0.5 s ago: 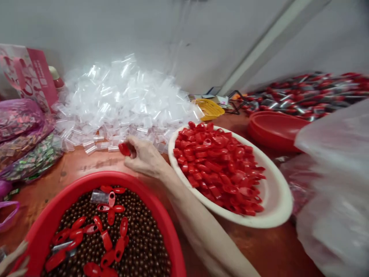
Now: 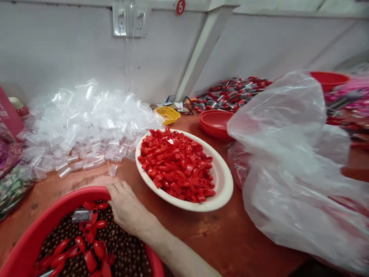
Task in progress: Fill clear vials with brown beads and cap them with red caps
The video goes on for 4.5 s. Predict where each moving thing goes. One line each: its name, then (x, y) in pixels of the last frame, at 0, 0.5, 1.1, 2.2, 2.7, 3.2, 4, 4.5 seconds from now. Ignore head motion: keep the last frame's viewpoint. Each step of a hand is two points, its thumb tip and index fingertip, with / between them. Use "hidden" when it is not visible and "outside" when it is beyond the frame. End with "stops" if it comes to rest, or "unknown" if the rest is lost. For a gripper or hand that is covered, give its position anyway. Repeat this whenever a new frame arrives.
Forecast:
right hand: (114, 203)/(108, 195) (144, 200)/(136, 189) (85, 255)/(83, 240) (122, 230)/(124, 221) (133, 271)/(130, 268) outside outside (127, 255)/(126, 256)

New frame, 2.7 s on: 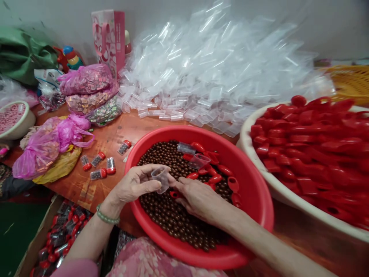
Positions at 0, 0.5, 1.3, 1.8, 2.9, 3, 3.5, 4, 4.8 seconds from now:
clear vial with brown beads: (160, 179) (156, 176) (154, 174) (150, 169) (161, 174) (158, 174) (154, 175) (147, 167) (153, 173)
red flip cap: hidden hidden hidden (181, 189) (182, 168) (180, 171) (188, 170) (178, 185) (178, 181)
left hand: (164, 185)/(171, 170) (155, 172)/(168, 166) (162, 178)/(168, 169) (161, 175)/(165, 170) (182, 179)/(172, 175) (178, 178)/(169, 174) (175, 185)/(165, 173) (165, 173)/(156, 165) (166, 181)/(166, 173)
right hand: (181, 195)/(177, 192) (156, 187)/(151, 189) (156, 162)/(148, 164) (182, 182)/(179, 183) (182, 164)/(183, 162) (184, 169)/(183, 165) (194, 168)/(193, 164) (182, 195)/(177, 183) (180, 182)/(179, 178)

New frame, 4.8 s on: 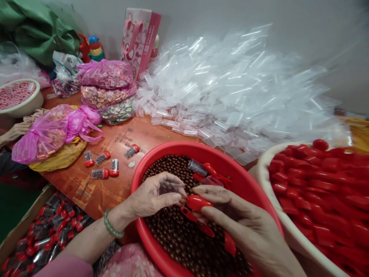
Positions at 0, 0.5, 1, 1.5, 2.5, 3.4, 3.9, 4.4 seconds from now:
clear vial with brown beads: (171, 189) (186, 205) (180, 205) (176, 205) (178, 204) (172, 198) (181, 205) (145, 197)
red flip cap: (198, 203) (208, 200) (189, 198) (182, 198) (183, 197) (174, 190) (185, 192) (153, 193)
left hand: (192, 204)/(184, 191) (205, 218)/(206, 214) (197, 218)/(204, 214) (189, 216)/(189, 217) (188, 216)/(190, 213) (191, 199)/(184, 209) (178, 173)/(190, 208) (144, 191)/(161, 209)
right hand: (201, 206)/(199, 200) (209, 206)/(218, 200) (191, 205)/(192, 201) (185, 207)/(183, 205) (186, 203)/(185, 201) (165, 208)/(172, 181) (170, 205)/(176, 182) (177, 216)/(205, 184)

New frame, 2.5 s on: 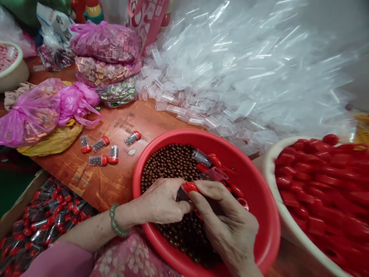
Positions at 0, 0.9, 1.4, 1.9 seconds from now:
clear vial with brown beads: (182, 194) (178, 189) (188, 196) (156, 191)
red flip cap: (190, 188) (181, 181) (193, 184) (166, 187)
left hand: (193, 207)/(194, 203) (200, 191)/(191, 200) (186, 162)/(197, 199) (157, 186)/(172, 204)
right hand: (193, 194)/(193, 193) (169, 198)/(180, 172) (175, 196)/(186, 172) (185, 209)/(232, 179)

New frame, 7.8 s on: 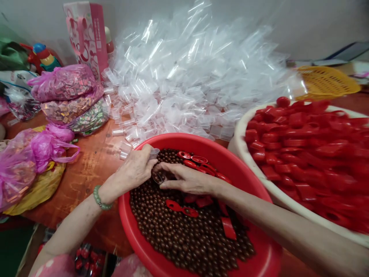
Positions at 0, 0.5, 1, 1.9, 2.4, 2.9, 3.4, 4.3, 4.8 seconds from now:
clear vial with brown beads: (160, 174) (171, 178) (163, 177) (148, 177) (153, 184) (157, 187) (164, 193) (202, 215) (196, 221)
empty clear vial: (152, 153) hidden hidden (162, 168) stops
red flip cap: (182, 209) (182, 209) (182, 209) (176, 206) (184, 194) (194, 184) (185, 197) (237, 205) (230, 209)
left hand: (153, 161)/(155, 158) (172, 189)/(176, 161) (169, 192)/(169, 172) (144, 180)/(152, 167) (160, 193)/(164, 183) (182, 202)/(168, 189) (186, 207)/(176, 194) (246, 274)/(232, 217) (223, 261)/(221, 232)
right hand: (158, 186)/(150, 176) (177, 186)/(166, 173) (178, 182)/(167, 168) (183, 210)/(178, 214) (183, 192)/(177, 183) (199, 186)/(195, 176) (188, 208)/(187, 195) (247, 215)/(224, 202) (239, 211)/(219, 197)

